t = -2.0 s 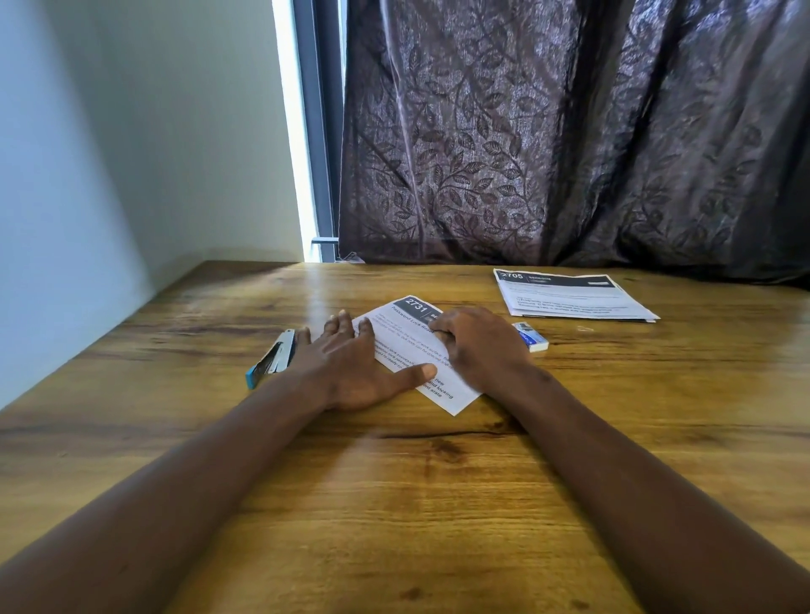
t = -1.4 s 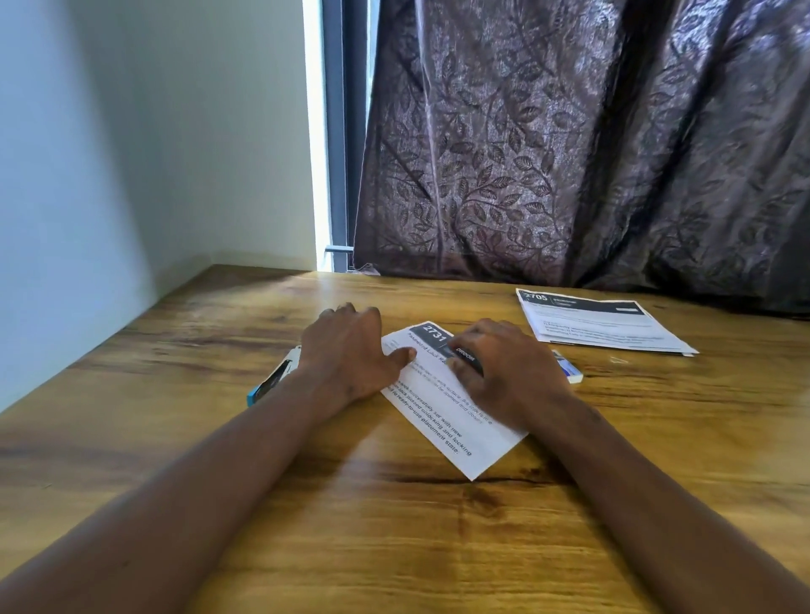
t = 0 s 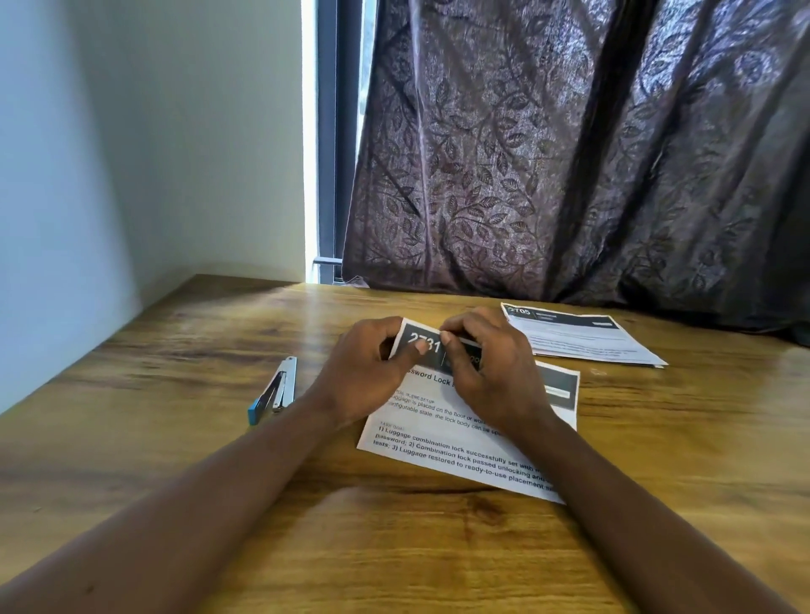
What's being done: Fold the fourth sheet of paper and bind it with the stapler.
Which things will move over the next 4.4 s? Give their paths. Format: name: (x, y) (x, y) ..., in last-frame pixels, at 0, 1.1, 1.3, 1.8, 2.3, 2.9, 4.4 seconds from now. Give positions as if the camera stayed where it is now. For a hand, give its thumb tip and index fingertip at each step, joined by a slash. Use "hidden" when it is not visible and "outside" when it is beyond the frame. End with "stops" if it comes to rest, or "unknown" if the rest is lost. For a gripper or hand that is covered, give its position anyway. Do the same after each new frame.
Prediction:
printed paper sheet marked 2731: (468, 408) (452, 420) (450, 421) (449, 434) (446, 433) (464, 443) (462, 460)
blue and silver stapler: (275, 390) (275, 390) (275, 390) (275, 390) (275, 390) (275, 390) (388, 349)
left hand: (425, 340)/(425, 348) (406, 381)/(404, 369) (402, 384)/(403, 360) (411, 387)/(405, 342) (408, 356)/(417, 318) (342, 352)/(269, 353) (395, 331)/(395, 324)
right hand: (448, 333)/(445, 334) (419, 372)/(435, 348) (421, 380)/(442, 362) (418, 380)/(446, 375) (421, 368)/(426, 341) (425, 365)/(422, 366) (410, 386)/(408, 382)

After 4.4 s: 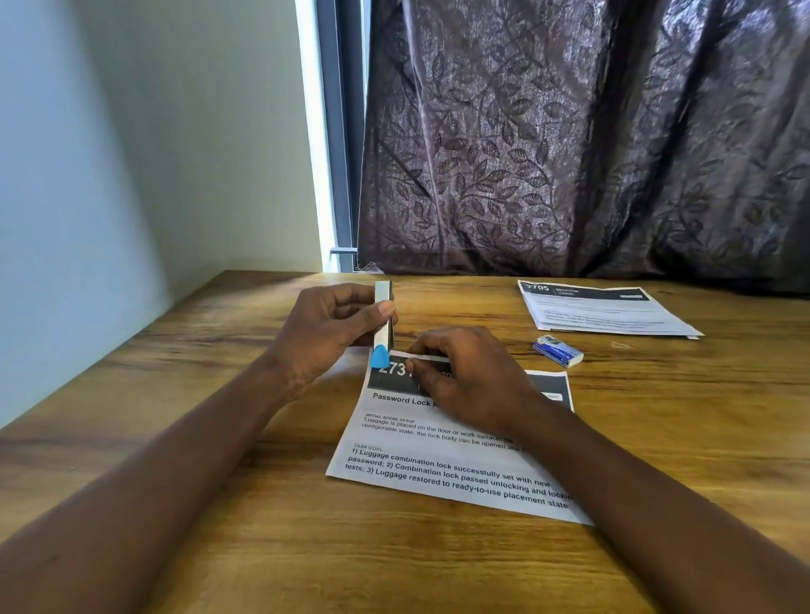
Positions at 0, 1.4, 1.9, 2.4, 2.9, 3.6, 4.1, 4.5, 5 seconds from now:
printed paper sheet marked 2731: (462, 433) (464, 439) (468, 433) (476, 421) (485, 286) (602, 303) stops
blue and silver stapler: (382, 325) (394, 325) (352, 338) (352, 353) (340, 358) stops
small blue and white staple box: (557, 351) (557, 351) (557, 351) (557, 351) (557, 351) (557, 351) (561, 350) (616, 338) (745, 379)
left hand: (387, 307)/(391, 301) (401, 311)/(404, 310) (372, 315)/(364, 314) (390, 294)/(381, 322) (408, 272)/(417, 283) (549, 284)/(524, 294) (543, 272)/(506, 292) (559, 376)/(523, 340) (560, 380)/(526, 342)
right hand: (408, 361)/(407, 358) (387, 365)/(403, 369) (414, 353)/(415, 361) (434, 325)/(438, 340) (650, 283)/(644, 293) (556, 351)/(593, 355) (554, 350)/(585, 349) (610, 337)/(628, 348) (726, 373)/(774, 378)

